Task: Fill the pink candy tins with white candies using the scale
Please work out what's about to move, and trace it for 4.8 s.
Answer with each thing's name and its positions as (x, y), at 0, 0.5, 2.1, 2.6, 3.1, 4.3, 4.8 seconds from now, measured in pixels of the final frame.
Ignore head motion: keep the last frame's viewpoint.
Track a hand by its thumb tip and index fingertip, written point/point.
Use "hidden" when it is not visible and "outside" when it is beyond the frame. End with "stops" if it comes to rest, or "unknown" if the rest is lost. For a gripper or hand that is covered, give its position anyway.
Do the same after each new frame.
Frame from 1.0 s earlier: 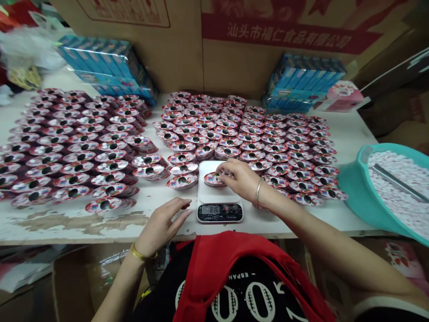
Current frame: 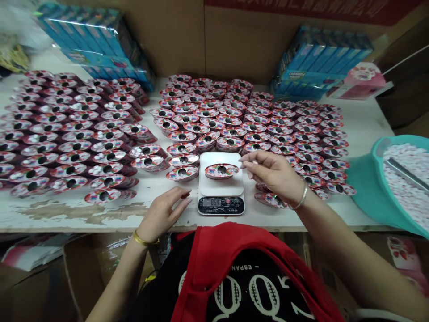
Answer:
pink oval candy tin: (221, 171) (221, 171) (140, 62) (148, 84) (158, 89) stops
pink oval candy tin: (137, 131) (137, 131) (137, 131) (137, 131) (130, 127) (223, 172) (223, 172)
handful of white candies: (244, 165) (223, 166) hidden hidden hidden hidden hidden
left hand: (190, 200)/(192, 192) (190, 200)/(193, 192) (140, 74)/(139, 58) (151, 94)/(151, 86) (129, 133)/(135, 125) (192, 179)/(193, 166) (181, 184)/(180, 173)
right hand: (241, 164)/(240, 163) (225, 166)/(213, 160) unknown

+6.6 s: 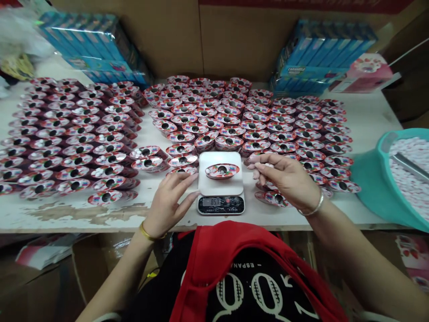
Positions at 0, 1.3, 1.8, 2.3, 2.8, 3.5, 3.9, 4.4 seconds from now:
pink oval candy tin: (222, 171) (222, 171) (222, 171) (158, 124) (160, 138) stops
pink oval candy tin: (147, 152) (147, 152) (147, 152) (147, 152) (147, 152) (207, 161) (222, 170) (222, 170)
handful of white candies: (257, 168) (234, 165) (331, 168) hidden hidden (272, 188) (265, 182) (236, 168)
left hand: (197, 194)/(200, 176) (193, 178)/(195, 164) (210, 174)/(212, 160) (160, 134)/(162, 117) (149, 143)/(150, 138) (200, 154)/(196, 157) (218, 156)/(216, 153) (177, 177)/(179, 171)
right hand: (254, 165)/(250, 162) (231, 157)/(222, 153) (332, 166)/(332, 153) unknown

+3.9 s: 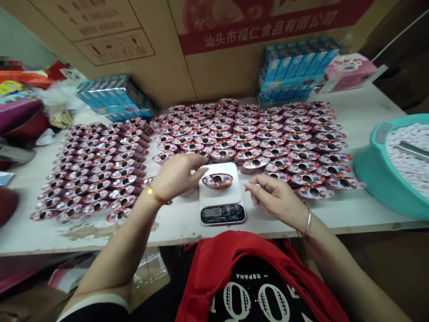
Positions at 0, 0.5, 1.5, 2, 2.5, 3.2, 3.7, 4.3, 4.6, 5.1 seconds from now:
handful of white candies: (249, 187) (224, 176) hidden hidden hidden hidden hidden hidden hidden hidden
handful of white candies: hidden hidden hidden hidden (340, 143) (219, 171) (216, 172) (240, 172) (217, 174) (220, 168)
left hand: (208, 168)/(208, 165) (175, 190)/(178, 185) (221, 192)/(222, 173) (202, 189)/(204, 180) (188, 199)/(191, 188) (186, 203)/(189, 194) stops
right hand: (245, 183)/(249, 194) (220, 173)/(229, 184) unknown

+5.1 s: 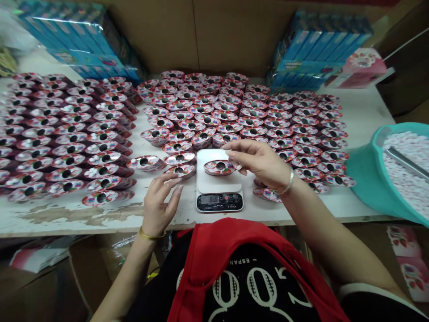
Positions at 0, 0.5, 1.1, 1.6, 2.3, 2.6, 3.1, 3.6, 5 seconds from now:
pink oval candy tin: (220, 167) (220, 167) (220, 167) (221, 168) (220, 166) (220, 166) (220, 166) (132, 129) (154, 143)
pink oval candy tin: (145, 163) (145, 163) (145, 163) (145, 163) (145, 163) (145, 163) (145, 163) (145, 163) (219, 169)
handful of white candies: (229, 155) (241, 160) (264, 154) (289, 166) (305, 165) (300, 167) hidden hidden hidden
left hand: (181, 187)/(184, 180) (182, 186)/(185, 179) (188, 182)/(192, 174) (219, 174)/(225, 158) (188, 159)/(187, 146) (196, 161)/(198, 149) (209, 171)/(209, 154) (135, 136)/(138, 120) (219, 176)/(218, 158)
right hand: (226, 154)/(221, 150) (236, 159)/(237, 154) (267, 144)/(262, 142) (291, 158)/(285, 153) (307, 153)/(306, 151) (297, 155)/(292, 159) (229, 154)/(223, 155) (280, 159)/(272, 157) (271, 174)/(273, 178)

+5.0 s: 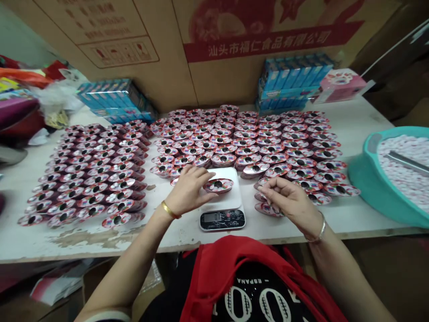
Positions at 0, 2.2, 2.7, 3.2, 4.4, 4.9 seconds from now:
right hand: (259, 188)/(264, 192) (395, 153)/(401, 155) (221, 180)/(218, 184) (218, 182)/(213, 182) unknown

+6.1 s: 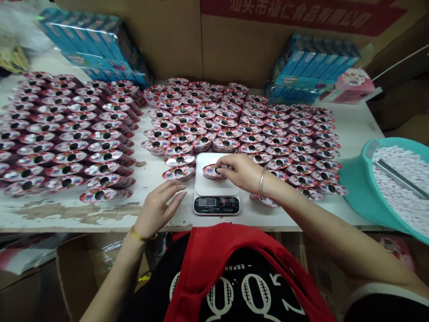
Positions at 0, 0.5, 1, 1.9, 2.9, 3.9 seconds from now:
pink oval candy tin: (216, 172) (216, 172) (220, 171) (153, 160) stops
pink oval candy tin: (101, 195) (101, 195) (101, 195) (99, 201) (219, 171) (214, 172)
handful of white candies: (220, 167) (239, 161) (261, 189) (240, 203) (253, 204) (222, 168)
left hand: (183, 194)/(188, 190) (182, 193)/(185, 189) (226, 180)/(226, 161) (111, 202)/(104, 191) (214, 178)/(214, 157) (164, 186)/(166, 180)
right hand: (221, 169)/(215, 173) (233, 152)/(234, 158) (256, 178)/(253, 178) (236, 196)/(234, 189) (253, 200)/(248, 196) (221, 169)/(218, 171)

